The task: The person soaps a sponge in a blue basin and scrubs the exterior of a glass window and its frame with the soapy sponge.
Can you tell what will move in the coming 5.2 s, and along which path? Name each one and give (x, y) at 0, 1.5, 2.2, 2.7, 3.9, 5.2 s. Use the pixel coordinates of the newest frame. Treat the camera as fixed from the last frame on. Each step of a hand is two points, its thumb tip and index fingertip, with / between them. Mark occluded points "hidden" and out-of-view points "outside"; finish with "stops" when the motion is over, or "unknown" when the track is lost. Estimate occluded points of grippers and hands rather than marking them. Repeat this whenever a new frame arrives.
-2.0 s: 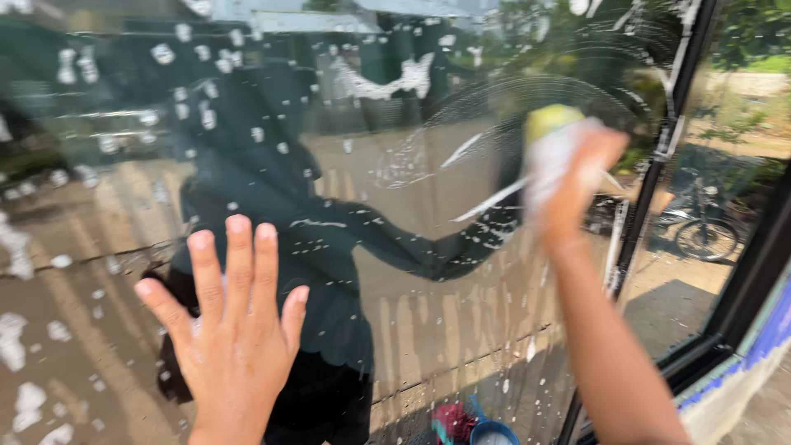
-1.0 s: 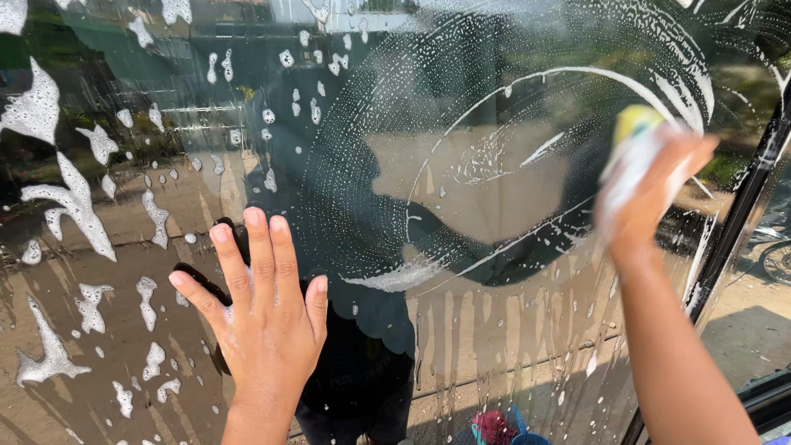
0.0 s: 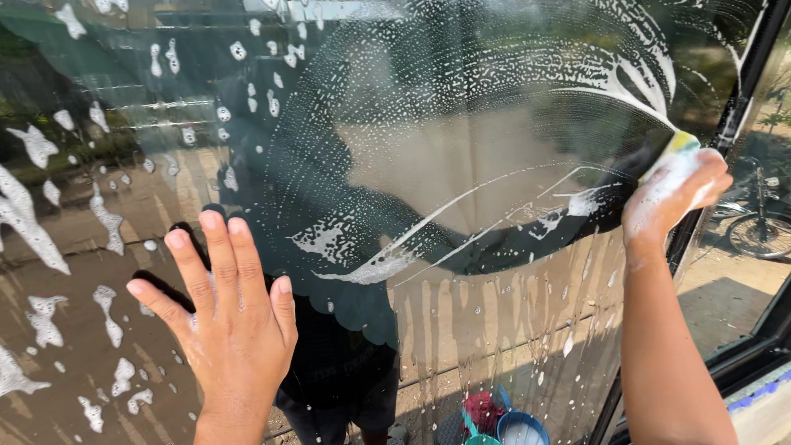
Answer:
yellow and green sponge: (674, 157) (545, 198) (759, 65) (454, 249) (412, 295) (329, 295)
left hand: (284, 276)/(233, 224) (406, 298)/(380, 248) (407, 292)/(373, 235) (399, 301)/(366, 251) (332, 373)/(297, 331) (227, 428)/(169, 399)
right hand: (710, 158)/(695, 152) (569, 217)/(555, 202) outside (450, 284)/(448, 269) (418, 323)/(431, 324) (328, 359)/(343, 318)

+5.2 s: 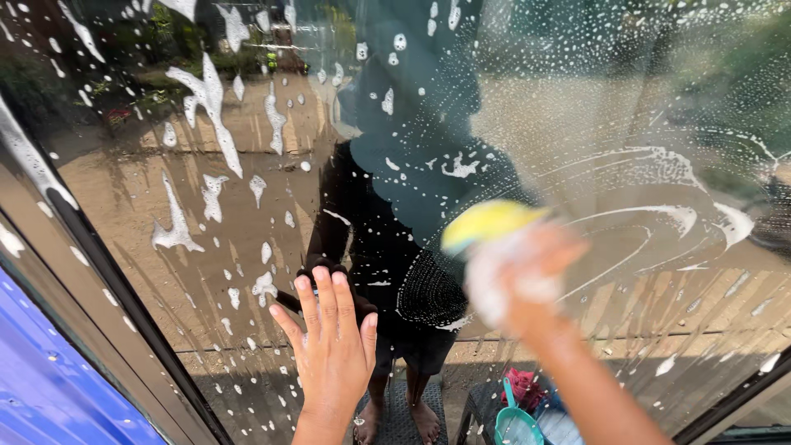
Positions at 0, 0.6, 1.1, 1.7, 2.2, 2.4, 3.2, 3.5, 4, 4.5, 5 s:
yellow and green sponge: (492, 230) (472, 110) (463, 207) (342, 323) outside (252, 232) outside (212, 285) outside (124, 256) outside
left hand: (372, 315)/(335, 276) (344, 308)/(304, 267) (292, 300)/(240, 263) (280, 305)/(232, 265) (251, 305)/(197, 267) (220, 305)/(166, 266) (178, 322)/(116, 284) (168, 327)/(113, 288) (161, 333)/(103, 296) (152, 339)/(100, 297) (114, 365)/(69, 307)
right hand: (476, 289)/(499, 256) (452, 164)/(474, 137) (482, 208)/(458, 212) (362, 337)/(331, 336) (415, 4)/outside (275, 262)/(258, 254) outside (240, 304)/(202, 296) outside (139, 297)/(124, 277) outside

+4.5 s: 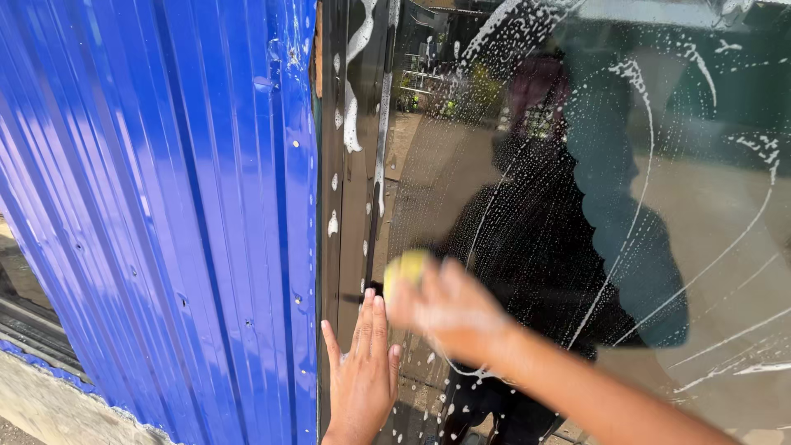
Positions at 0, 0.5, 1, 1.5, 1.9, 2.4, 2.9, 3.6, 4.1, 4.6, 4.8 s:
yellow and green sponge: (409, 276) (421, 11) (378, 57) (367, 332) (406, 127) (413, 366) (458, 117) (492, 273) (494, 332) (667, 231) (681, 164)
left hand: (393, 344)/(373, 298) (360, 354)/(354, 299) (351, 337)/(342, 294) (346, 368)/(343, 348) (350, 361)/(343, 332) (356, 369)/(343, 337) (386, 367)/(371, 330) (415, 375)/(401, 330) (435, 377)/(414, 333) (481, 392)/(465, 345) (488, 391)/(471, 347)
right hand: (410, 311)/(407, 293) (414, 83)/(428, 56) (360, 109)/(363, 90) (379, 359)/(357, 341) (401, 161)/(396, 145) (424, 387)/(402, 377) (474, 152)/(467, 119) (496, 310)/(500, 294) (503, 361)/(489, 340) (665, 284)/(668, 276) (698, 219)/(701, 191)

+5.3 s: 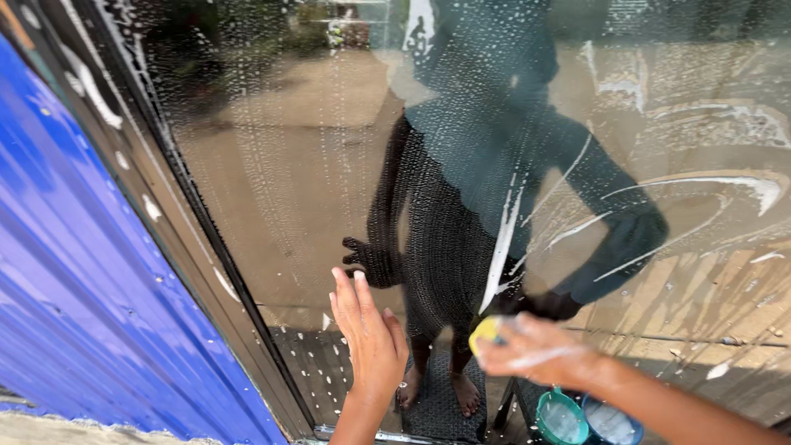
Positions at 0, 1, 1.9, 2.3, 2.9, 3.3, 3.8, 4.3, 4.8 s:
yellow and green sponge: (492, 335) (558, 331) (551, 355) outside (572, 296) outside (729, 277) (674, 305) (780, 305)
left hand: (385, 311)/(356, 275) (441, 307)/(427, 273) (455, 317)/(442, 284) (457, 314)/(444, 280) (468, 319)/(455, 283) (475, 321)/(462, 286) (475, 330)/(461, 295) (466, 334)/(451, 300) (460, 332)/(446, 297)
right hand: (505, 350)/(478, 344) (580, 320)/(563, 302) (566, 368)/(543, 365) (685, 223)/(689, 202) (569, 318)/(565, 311) outside (712, 311)/(750, 303) (634, 313)/(645, 302) (789, 318)/(774, 299)

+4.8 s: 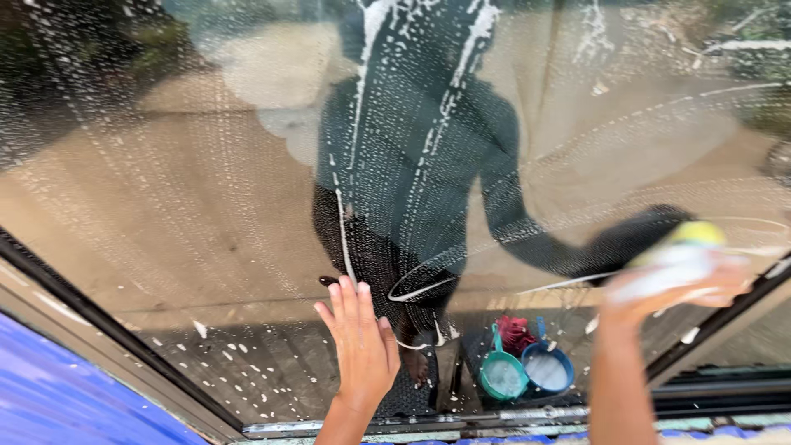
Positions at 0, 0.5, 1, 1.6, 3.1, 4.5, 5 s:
yellow and green sponge: (682, 248) (430, 274) (706, 228) (569, 231) outside (598, 297) (630, 287)
left hand: (382, 320)/(360, 286) (376, 317)/(357, 281) (387, 302)/(366, 270) (428, 307)/(412, 274) (454, 312)/(437, 275) (419, 335)/(382, 308) (381, 347)/(339, 322)
right hand: (690, 260)/(678, 243) (420, 305)/(418, 288) (526, 210)/(531, 198) (551, 263)/(561, 256) outside (631, 311)/(625, 296) (649, 312)/(647, 301)

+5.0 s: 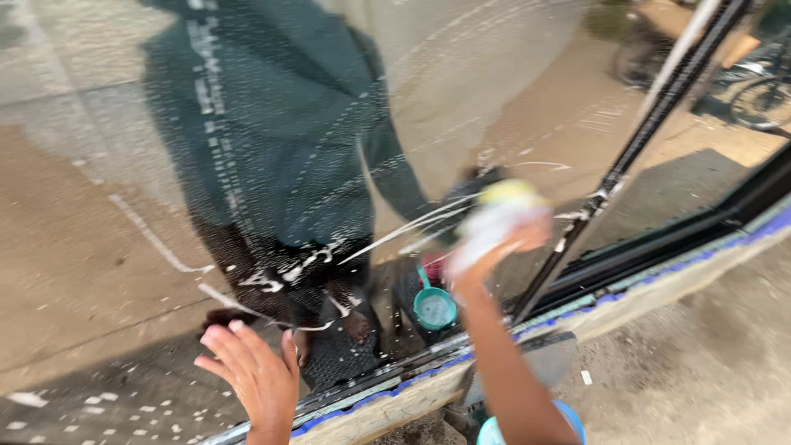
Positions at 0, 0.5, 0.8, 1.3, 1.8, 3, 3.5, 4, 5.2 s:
yellow and green sponge: (507, 206) (454, 235) (577, 211) (353, 293) (514, 245) (551, 250) (607, 177) (541, 226) (290, 347)
left hand: (291, 333)/(234, 324) (278, 331)/(227, 319) (308, 324)/(257, 309) (314, 317)/(262, 303) (307, 322)/(255, 307) (311, 326)/(260, 308) (310, 326)/(264, 307) (299, 328)/(259, 308) (209, 395)/(151, 383)
right hand: (524, 226)/(523, 215) (463, 248)/(469, 232) (591, 214)/(588, 217) (350, 317)/(369, 298) (509, 256)/(544, 252) (568, 253)/(566, 250) (605, 191)/(611, 183) (538, 232)/(553, 224) (292, 364)/(284, 356)

